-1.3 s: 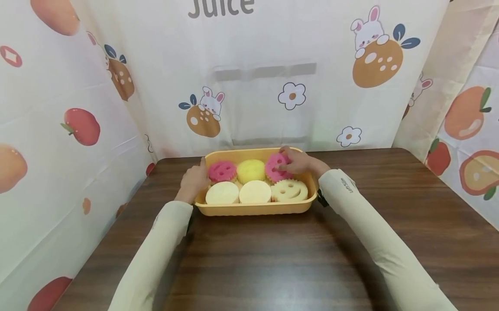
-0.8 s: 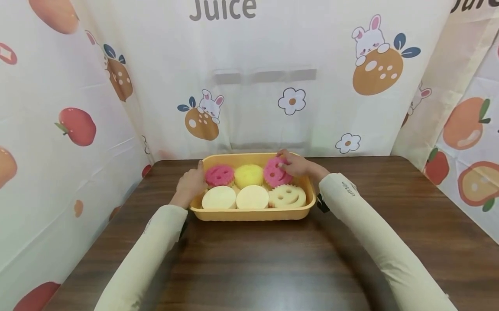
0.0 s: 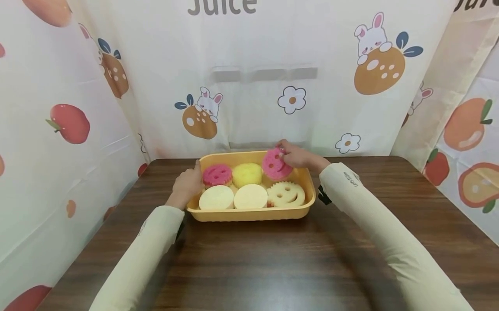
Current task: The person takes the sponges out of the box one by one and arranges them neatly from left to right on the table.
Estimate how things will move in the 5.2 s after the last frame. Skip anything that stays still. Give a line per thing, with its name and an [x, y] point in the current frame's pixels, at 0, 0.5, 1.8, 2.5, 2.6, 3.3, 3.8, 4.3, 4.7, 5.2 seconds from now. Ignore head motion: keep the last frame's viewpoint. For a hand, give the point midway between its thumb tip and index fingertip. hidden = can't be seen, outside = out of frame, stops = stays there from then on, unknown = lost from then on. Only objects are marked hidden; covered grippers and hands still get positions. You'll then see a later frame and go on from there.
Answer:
pink smiley sponge: [277, 164] [279, 159] [301, 149] [316, 150] [317, 150] [317, 158] [318, 165] stops
right hand: [278, 151] [281, 147] [308, 135] [328, 136] [329, 137] [329, 147] [329, 156] stops

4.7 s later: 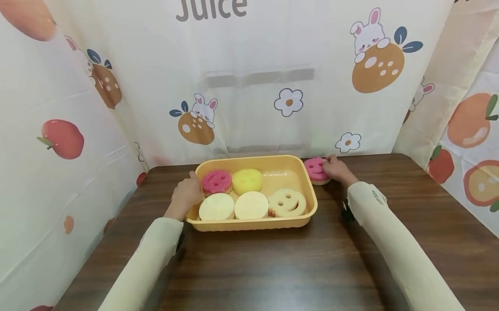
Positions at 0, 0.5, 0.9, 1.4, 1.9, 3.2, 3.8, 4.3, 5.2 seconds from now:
right hand: [328, 161] [328, 157] [325, 151] [311, 149] [298, 150] [267, 168] [266, 181] [268, 188] [271, 202]

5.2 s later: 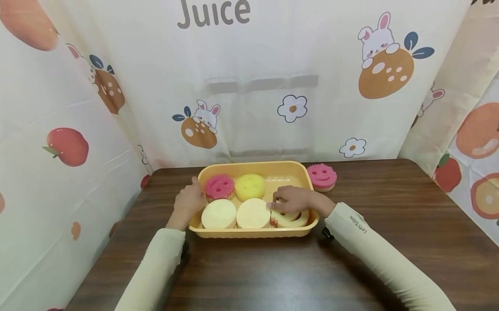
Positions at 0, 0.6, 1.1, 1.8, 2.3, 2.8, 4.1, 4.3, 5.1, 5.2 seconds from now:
cream and pink smiley sponge: [290, 215] [292, 216] [292, 215] [290, 212] [289, 208] [288, 205] [294, 192] [294, 191] [304, 182] [306, 180]
right hand: [273, 209] [276, 214] [275, 214] [275, 205] [275, 197] [276, 191] [286, 176] [287, 174] [300, 163] [302, 162]

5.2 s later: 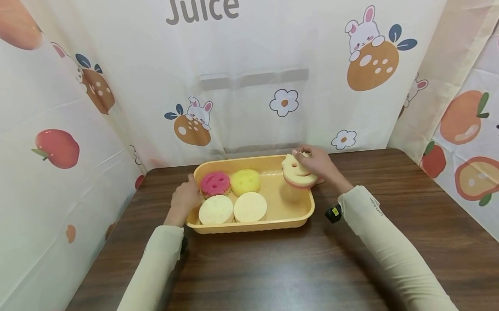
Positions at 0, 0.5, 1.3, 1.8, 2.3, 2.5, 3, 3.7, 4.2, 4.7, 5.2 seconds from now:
cream and pink smiley sponge: [300, 172] [308, 168] [318, 161] [326, 160] [333, 160] [337, 160] [343, 161] [345, 164] stops
right hand: [295, 154] [306, 150] [322, 145] [333, 143] [344, 145] [348, 146] [357, 147] [359, 150] [358, 151] [355, 156] [356, 155]

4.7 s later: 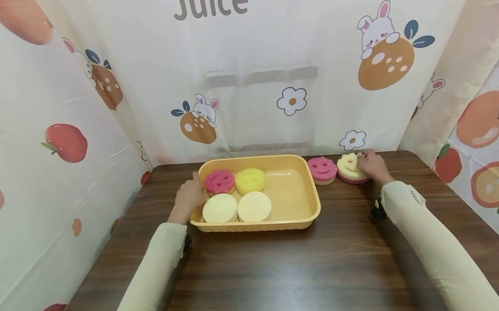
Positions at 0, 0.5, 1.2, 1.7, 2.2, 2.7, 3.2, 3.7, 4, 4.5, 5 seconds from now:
right hand: [364, 158] [365, 156] [364, 151] [350, 146] [336, 145] [322, 145] [306, 147] [295, 149] [291, 150] [283, 150] [276, 151]

